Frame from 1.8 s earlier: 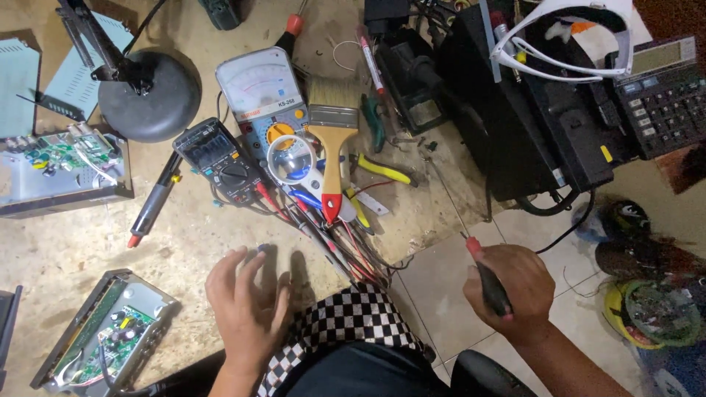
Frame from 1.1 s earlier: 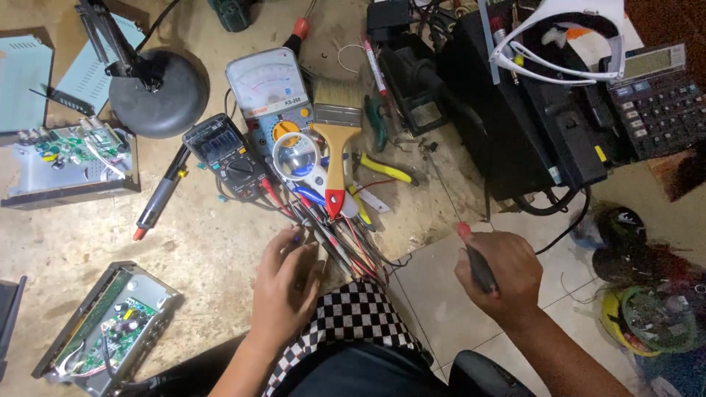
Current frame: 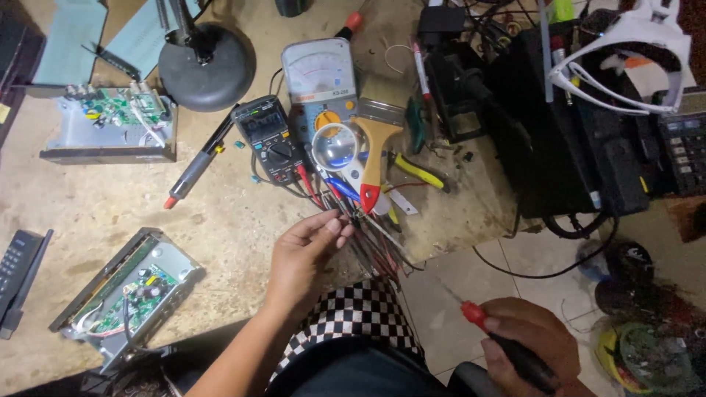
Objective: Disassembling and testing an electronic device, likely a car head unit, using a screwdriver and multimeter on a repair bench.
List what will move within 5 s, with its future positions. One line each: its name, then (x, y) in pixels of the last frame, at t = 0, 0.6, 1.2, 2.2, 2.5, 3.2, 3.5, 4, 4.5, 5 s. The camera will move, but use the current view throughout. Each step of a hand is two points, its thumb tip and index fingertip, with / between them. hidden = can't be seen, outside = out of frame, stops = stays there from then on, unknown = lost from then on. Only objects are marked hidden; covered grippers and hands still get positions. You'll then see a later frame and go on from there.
long screwdriver with red and black handle: (472, 313) (507, 251) (518, 244) (418, 295) (370, 298) (400, 264) (395, 260) (327, 250) (323, 286) (315, 297)
left hand: (334, 229)/(337, 212) (279, 238)/(274, 232) (264, 232)/(263, 230) (279, 245)/(256, 223) (271, 238)/(258, 220) (252, 263)/(239, 253) (247, 279)/(240, 277) (237, 260)/(241, 260) (225, 310)/(221, 299) (212, 334)/(211, 323)
right hand: (491, 336)/(490, 315) (507, 270)/(513, 257) (517, 263)/(520, 251) (434, 328)/(432, 298) (385, 329)/(381, 302) (406, 284)/(409, 265) (406, 261)/(406, 254) (323, 257)/(325, 239) (314, 290)/(323, 285) (298, 293)/(318, 288)

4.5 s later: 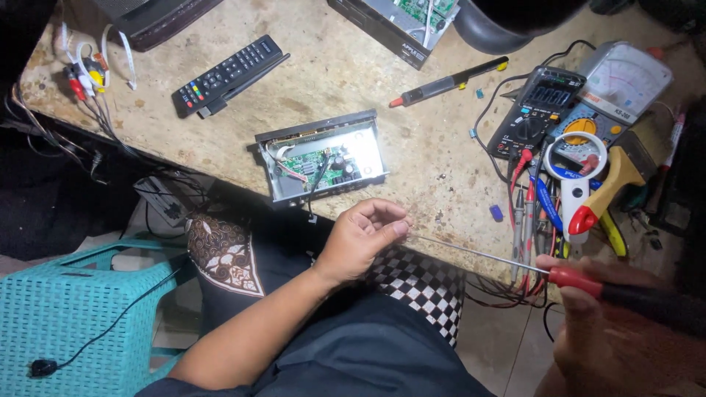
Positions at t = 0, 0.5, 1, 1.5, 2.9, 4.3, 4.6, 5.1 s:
long screwdriver with red and black handle: (571, 280) (557, 284) (541, 293) (552, 288) (444, 295) (419, 272) stops
open metal device chassis with green circuit board and power cord: (322, 158) (322, 158) (322, 158) (322, 158) (327, 154) (325, 141) stops
left hand: (406, 228)/(405, 216) (381, 239)/(384, 230) (379, 247)/(383, 236) (388, 245)/(392, 237) (349, 188)/(348, 171) (336, 175)/(348, 168) (337, 175)/(349, 169) (349, 173)/(351, 169)
right hand: (567, 279)/(562, 277) (555, 272)/(548, 276) (557, 291)/(679, 320) (562, 285)/(696, 302) (451, 313)/(453, 299) (423, 289)/(421, 278) stops

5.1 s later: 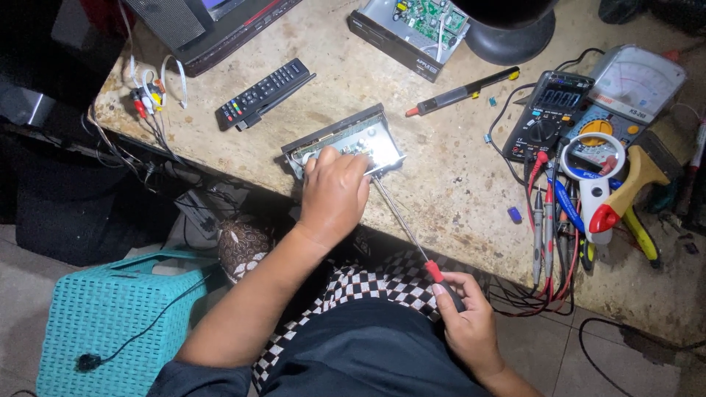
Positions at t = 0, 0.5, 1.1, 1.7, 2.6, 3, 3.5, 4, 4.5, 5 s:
long screwdriver with red and black handle: (434, 271) (435, 263) (462, 244) (468, 255) (465, 271) (469, 265) (462, 225) (419, 206) stops
open metal device chassis with green circuit board and power cord: (344, 149) (341, 152) (338, 148) (337, 161) (337, 161) (337, 161) (337, 157) stops
left hand: (366, 176)/(368, 172) (378, 179)/(368, 177) (377, 175)/(366, 166) (373, 182)/(379, 179) (359, 229)/(361, 214) (363, 229)/(366, 207) (315, 208)/(276, 146) (316, 207)/(273, 146) (311, 205)/(273, 142) (317, 207)/(278, 142)
right hand: (438, 288)/(438, 277) (439, 279)/(439, 267) (464, 259)/(470, 245) (472, 267)/(477, 249) (470, 279)/(470, 263) (471, 272)/(473, 255) (463, 236)/(474, 226) (406, 201)/(408, 182) (326, 179)/(338, 161) (369, 200)/(377, 168)

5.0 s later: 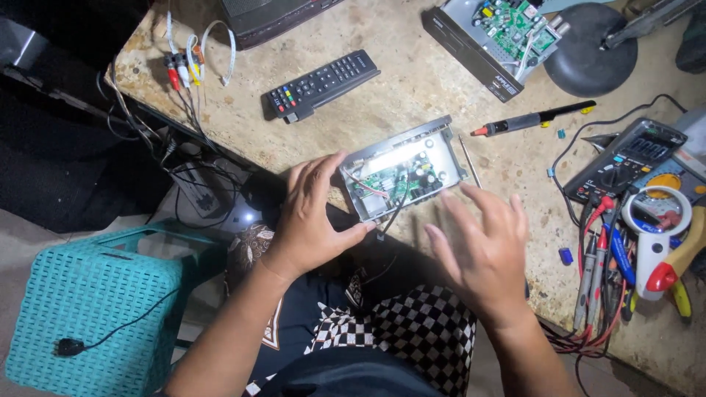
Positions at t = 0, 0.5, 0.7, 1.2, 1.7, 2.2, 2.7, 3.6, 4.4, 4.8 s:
long screwdriver with red and black handle: (477, 182) (506, 251) (529, 290) (489, 312) (488, 311) (501, 321) (497, 348) (489, 331) (478, 316) (478, 317)
open metal device chassis with green circuit board and power cord: (400, 174) (407, 170) (406, 169) (414, 173) (413, 173) (420, 184) (420, 184) (420, 185) (415, 175) (416, 175)
left hand: (369, 226)/(344, 151) (416, 203)/(403, 168) (415, 205)/(406, 169) (416, 207)/(423, 172) (413, 207)/(428, 175) (447, 217)/(446, 205) (434, 244)/(434, 226) (431, 221)/(426, 187) (424, 204)/(424, 177) (422, 203)/(434, 181)
right hand: (430, 228)/(446, 195) (508, 276)/(518, 261) (530, 315)/(538, 299) (492, 335)/(496, 314) (491, 334)/(495, 313) (503, 347)/(509, 326) (504, 367)/(503, 347) (485, 347)/(494, 331) (475, 331)/(484, 314) (473, 332)/(482, 315)

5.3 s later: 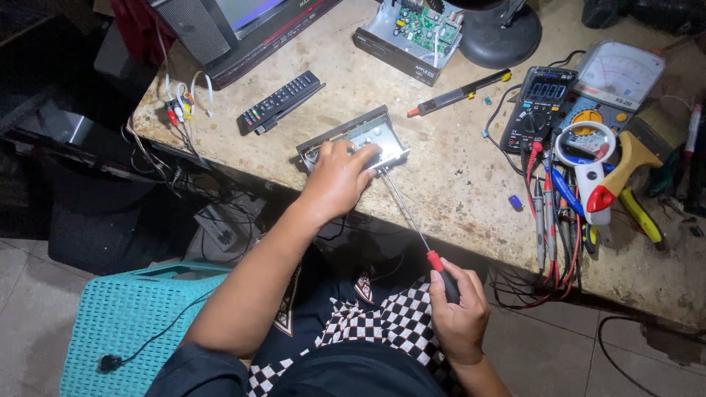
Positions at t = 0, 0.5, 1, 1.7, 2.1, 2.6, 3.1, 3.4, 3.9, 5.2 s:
long screwdriver with red and black handle: (435, 260) (434, 261) (435, 259) (437, 258) (435, 254) (432, 254) (432, 255) (432, 254) (432, 259) (519, 275)
left hand: (370, 171)/(376, 152) (368, 172)/(378, 152) (368, 172)/(378, 153) (370, 173)/(377, 152) (367, 173)/(376, 152) (370, 176)/(367, 137) (371, 177)/(362, 138) (371, 177)/(361, 137) (370, 177)/(360, 136) (440, 175)/(431, 177)
right hand: (435, 276)/(441, 260) (434, 277)/(442, 260) (435, 275)/(443, 259) (432, 270)/(435, 259) (435, 266)/(434, 266) (436, 259)/(428, 256) (435, 260)/(427, 265) (431, 261)/(428, 264) (434, 256)/(422, 257) (515, 286)/(517, 272)

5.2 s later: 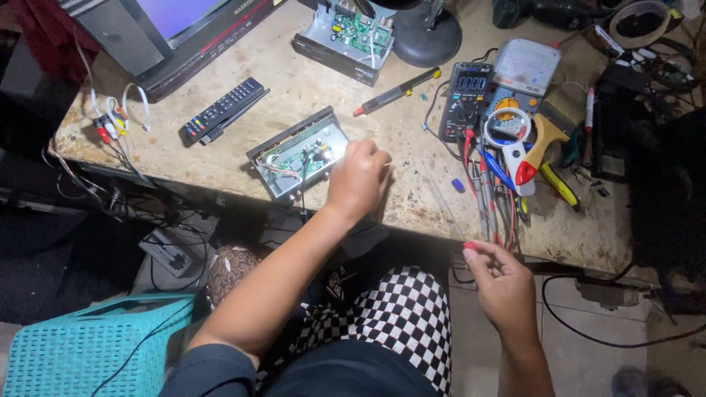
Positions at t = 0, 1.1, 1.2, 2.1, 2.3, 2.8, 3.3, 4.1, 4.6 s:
long screwdriver with red and black handle: (470, 247) (419, 269) (416, 270) (424, 265) (426, 267) (420, 262) (399, 267) (378, 254) (380, 250)
left hand: (391, 167)/(382, 169) (359, 176)/(363, 177) (356, 180)/(360, 179) (348, 241)/(371, 208) (351, 235)/(385, 219) (319, 242)/(316, 224) (229, 191)/(221, 192) (291, 173)/(297, 170) (316, 174)/(320, 174)
right hand: (468, 258)/(468, 245) (418, 277)/(417, 263) (414, 279)/(414, 264) (425, 273)/(419, 262) (427, 274)/(422, 264) (420, 269)/(415, 259) (402, 274)/(397, 265) (377, 261)/(377, 248) (376, 259)/(380, 242)

